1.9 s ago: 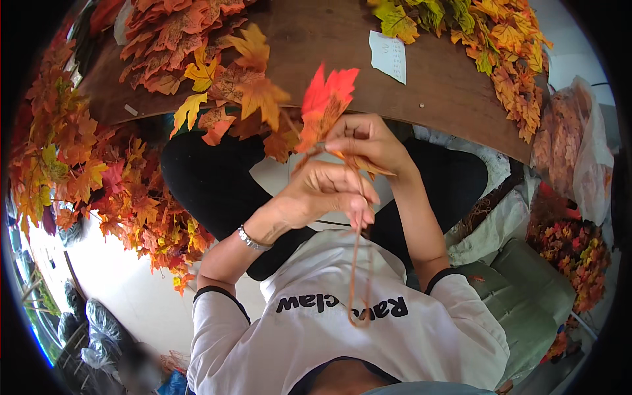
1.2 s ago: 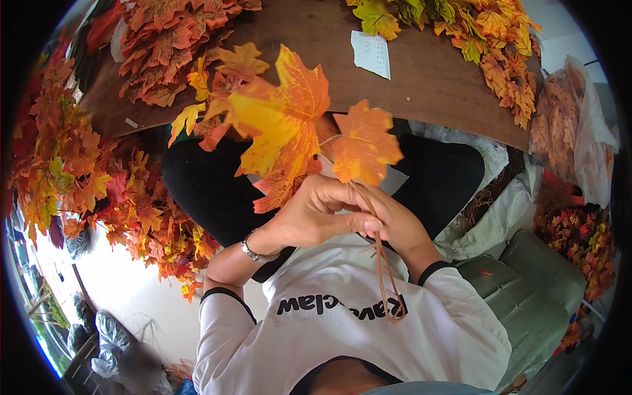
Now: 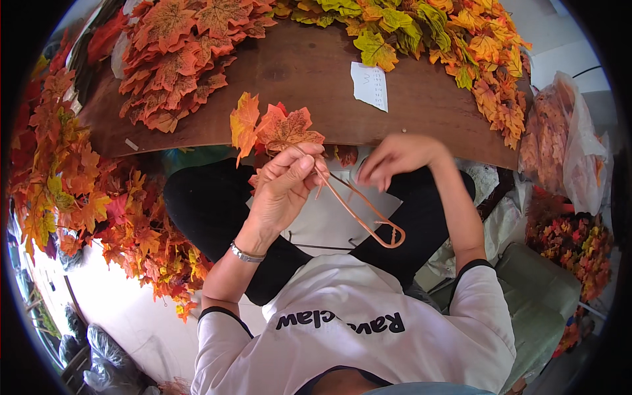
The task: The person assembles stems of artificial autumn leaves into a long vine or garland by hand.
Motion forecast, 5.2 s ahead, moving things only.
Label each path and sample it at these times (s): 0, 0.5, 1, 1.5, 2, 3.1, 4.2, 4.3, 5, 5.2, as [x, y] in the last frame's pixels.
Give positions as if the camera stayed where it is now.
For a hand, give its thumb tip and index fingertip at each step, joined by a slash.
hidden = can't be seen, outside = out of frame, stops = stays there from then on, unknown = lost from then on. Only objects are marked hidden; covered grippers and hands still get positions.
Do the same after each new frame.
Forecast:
green-yellow leaf sprig: hidden hidden [405, 34] [339, 185] [324, 202] [330, 203] [332, 209] [332, 214] [331, 204] [331, 200]
left hand: [305, 159]/[319, 153] [319, 166]/[326, 157] [314, 164]/[320, 159] [303, 161]/[309, 152] [303, 163]/[307, 160] [311, 166]/[312, 166] [313, 167]/[313, 169] stops
right hand: [372, 168]/[366, 173] [397, 38]/[396, 32] [420, 23]/[415, 20] [353, 158]/[350, 153] [321, 175]/[322, 149] [324, 179]/[333, 160] [326, 178]/[332, 156] [326, 180]/[331, 156] [323, 181]/[331, 158] [323, 172]/[328, 155]

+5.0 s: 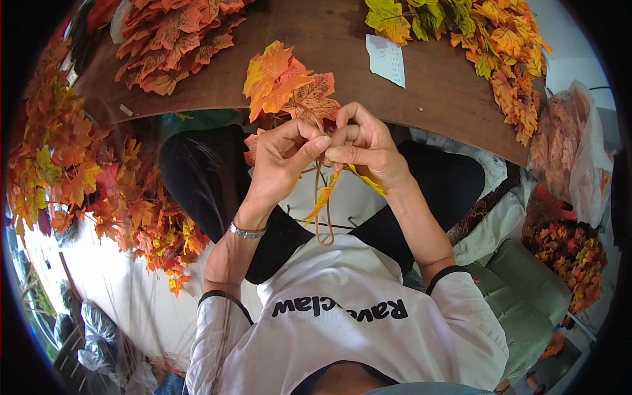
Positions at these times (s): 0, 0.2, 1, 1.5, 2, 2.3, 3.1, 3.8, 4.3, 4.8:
brown vine stem with autumn leaves: [308, 114] [309, 110] [306, 103] [314, 97] [312, 98] [304, 120] [296, 108] [298, 110] [301, 104] [293, 102]
green-yellow leaf sprig: [341, 180] [341, 174] [355, 170] [352, 154] [352, 158] [333, 135] [327, 112] [328, 114] [334, 100] [330, 88]
yellow-orange leaf sprig: hidden hidden hidden hidden hidden hidden hidden [531, 45] [417, 185] [357, 173]
left hand: [326, 141]/[323, 147] [324, 137]/[322, 142] [325, 125]/[326, 131] [339, 152]/[330, 157] [328, 149]/[331, 141] [321, 156]/[327, 139] [315, 139]/[316, 128] [320, 137]/[322, 133] [324, 134]/[326, 128] [322, 134]/[324, 133]
right hand: [333, 153]/[344, 129] [334, 143]/[340, 126] [341, 133]/[341, 141] [340, 108]/[333, 114] [333, 128]/[330, 118] [346, 112]/[337, 88] [516, 30]/[513, 24] [530, 26]/[527, 23] [410, 147]/[413, 144] [335, 139]/[337, 133]

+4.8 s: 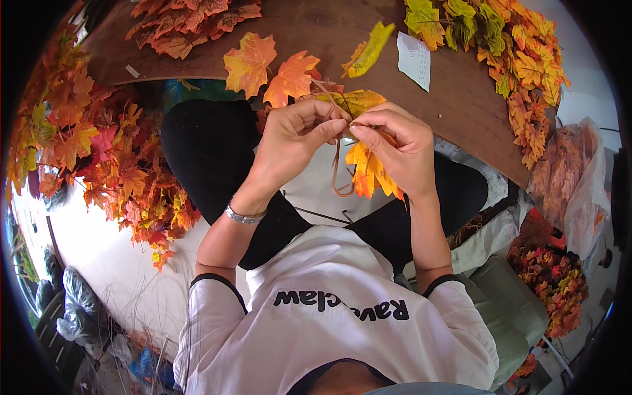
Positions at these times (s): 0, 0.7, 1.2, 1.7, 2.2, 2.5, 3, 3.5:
brown vine stem with autumn leaves: [316, 85] [313, 85] [316, 88] [318, 97] [333, 81] [326, 80] [299, 78] [306, 80]
green-yellow leaf sprig: [357, 77] [351, 77] [354, 79] [361, 82] [358, 68] [345, 60] [310, 35] [327, 55]
yellow-orange leaf sprig: [373, 168] [370, 171] [373, 174] [383, 177] [397, 159] [389, 160] [374, 93] [383, 95]
left hand: [342, 122]/[343, 122] [336, 116]/[339, 120] [342, 122]/[344, 127] [346, 137]/[336, 136] [345, 123]/[354, 130] [352, 129]/[377, 134] [329, 121]/[350, 114] [342, 129]/[364, 122]
right hand: [357, 130]/[359, 124] [353, 136]/[355, 126] [355, 138]/[354, 134] [357, 146]/[355, 144] [369, 110]/[363, 112] [355, 108]/[351, 106] [390, 36]/[374, 36] outside

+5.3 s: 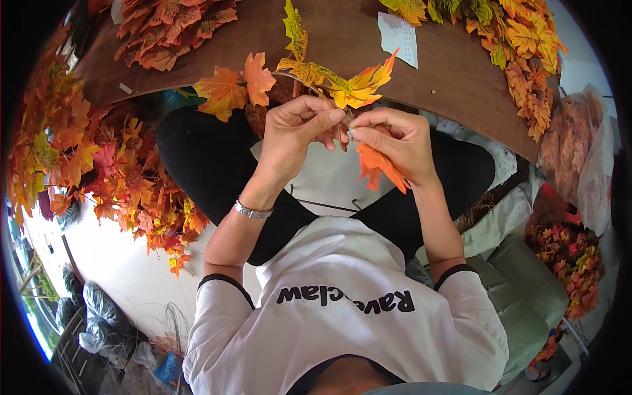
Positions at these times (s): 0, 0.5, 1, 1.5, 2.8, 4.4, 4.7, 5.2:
brown vine stem with autumn leaves: [301, 83] [299, 80] [300, 81] [301, 82] [302, 83] [299, 80] [316, 72] [308, 87]
green-yellow leaf sprig: [301, 54] [298, 53] [298, 53] [300, 52] [303, 51] [309, 53] [315, 45] [310, 50]
yellow-orange leaf sprig: [362, 85] [361, 90] [360, 93] [361, 94] [361, 97] [365, 109] [367, 70] [357, 54]
speckled coral leaf sprig: [381, 166] [369, 161] [372, 165] [375, 166] [376, 165] [384, 152] [394, 133] [388, 134]
left hand: [335, 112]/[335, 114] [335, 115]/[334, 118] [338, 115]/[336, 120] [336, 117]/[335, 122] [338, 120]/[337, 124] [333, 122]/[341, 111] [347, 135]/[344, 85] [349, 140]/[364, 118]
right hand: [360, 136]/[354, 129] [352, 129]/[359, 109] [352, 134]/[361, 115] [353, 132]/[363, 115] [355, 135]/[362, 118] [361, 118]/[353, 102] [365, 93]/[371, 82] [357, 91]/[363, 83]

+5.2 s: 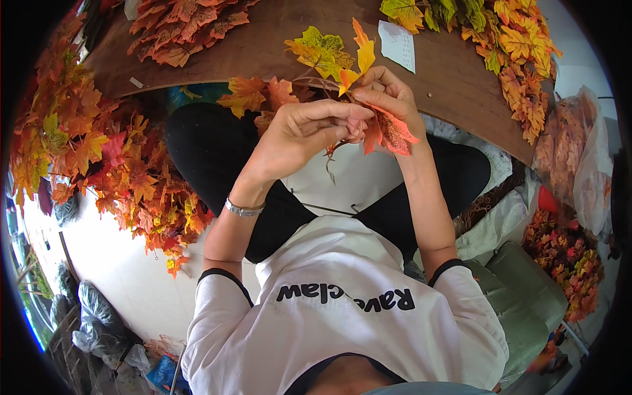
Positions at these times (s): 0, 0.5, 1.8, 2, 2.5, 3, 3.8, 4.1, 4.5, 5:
brown vine stem with autumn leaves: [316, 87] [314, 100] [320, 142] [320, 151] [348, 150] [366, 145] [368, 130] [363, 126] [363, 127] [362, 122]
green-yellow leaf sprig: [319, 52] [332, 61] [338, 174] [341, 183] [335, 108] [333, 106] [331, 103] [325, 103] [322, 103] hidden
yellow-orange leaf sprig: [360, 57] [327, 81] [317, 207] [312, 214] [317, 171] [418, 173] [419, 142] [415, 135] [414, 134] [348, 156]
speckled coral leaf sprig: [388, 131] [389, 141] [367, 145] [369, 157] [373, 179] [390, 145] [395, 139] [392, 137] [390, 135] [386, 119]
left hand: [352, 136]/[366, 115] [352, 143]/[360, 133] [343, 99]/[339, 111] [345, 103]/[349, 117] [349, 156]/[350, 159] [364, 154]/[368, 148] [368, 150]/[370, 147] [365, 152]/[367, 147] [368, 150]/[369, 149] [368, 134]/[367, 129]
right hand: [360, 92]/[366, 84] [350, 107]/[354, 99] [386, 110]/[379, 101] [390, 119]/[383, 110] [373, 155]/[367, 143] [427, 31]/[422, 28] outside outside unknown

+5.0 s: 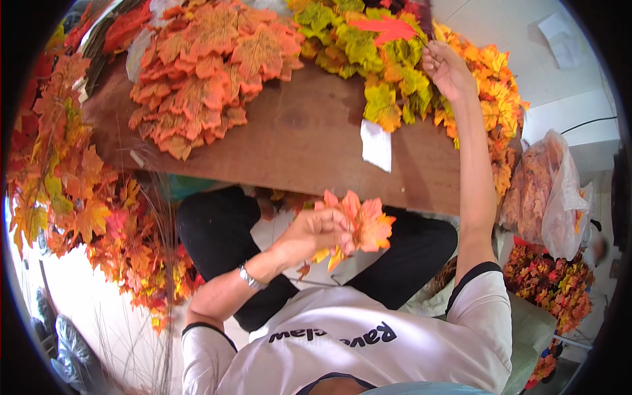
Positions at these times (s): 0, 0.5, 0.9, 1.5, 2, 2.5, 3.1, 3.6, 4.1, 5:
brown vine stem with autumn leaves: [346, 225] [335, 241] [333, 244] [326, 244] [320, 232] [333, 230] [338, 232] [334, 239] [329, 239] [322, 243]
yellow-orange leaf sprig: [334, 255] [330, 250] [326, 251] [320, 253] [308, 263] [325, 260] [333, 262] [324, 266] [319, 267] [312, 273]
speckled coral leaf sprig: [365, 222] [343, 195] [336, 205] [325, 220] [316, 232] [324, 238] [330, 238] [327, 246] [326, 245] [318, 249]
bright red and maroon leaf sprig: [395, 28] [361, 167] [368, 164] [358, 169] [362, 180] [360, 195] [364, 194] [375, 204] [373, 206] [345, 202]
amber-orange leaf sprig: hidden hidden hidden hidden hidden hidden [490, 153] [503, 155] [458, 166] [354, 166]
left hand: [350, 236]/[350, 231] [346, 213]/[345, 211] [346, 218]/[344, 212] [342, 216]/[338, 203] [330, 197]/[335, 189] [328, 209]/[328, 205] [336, 211]/[337, 204] [341, 217]/[341, 212] stops
right hand: [435, 45]/[432, 45] [367, 196]/[358, 195] [363, 204]/[350, 203] [357, 209]/[347, 212] [349, 215]/[336, 212] [464, 157]/[462, 151] [494, 140]/[494, 142] [511, 161]/[508, 158] [444, 197]/[440, 190] [361, 202]/[350, 202]

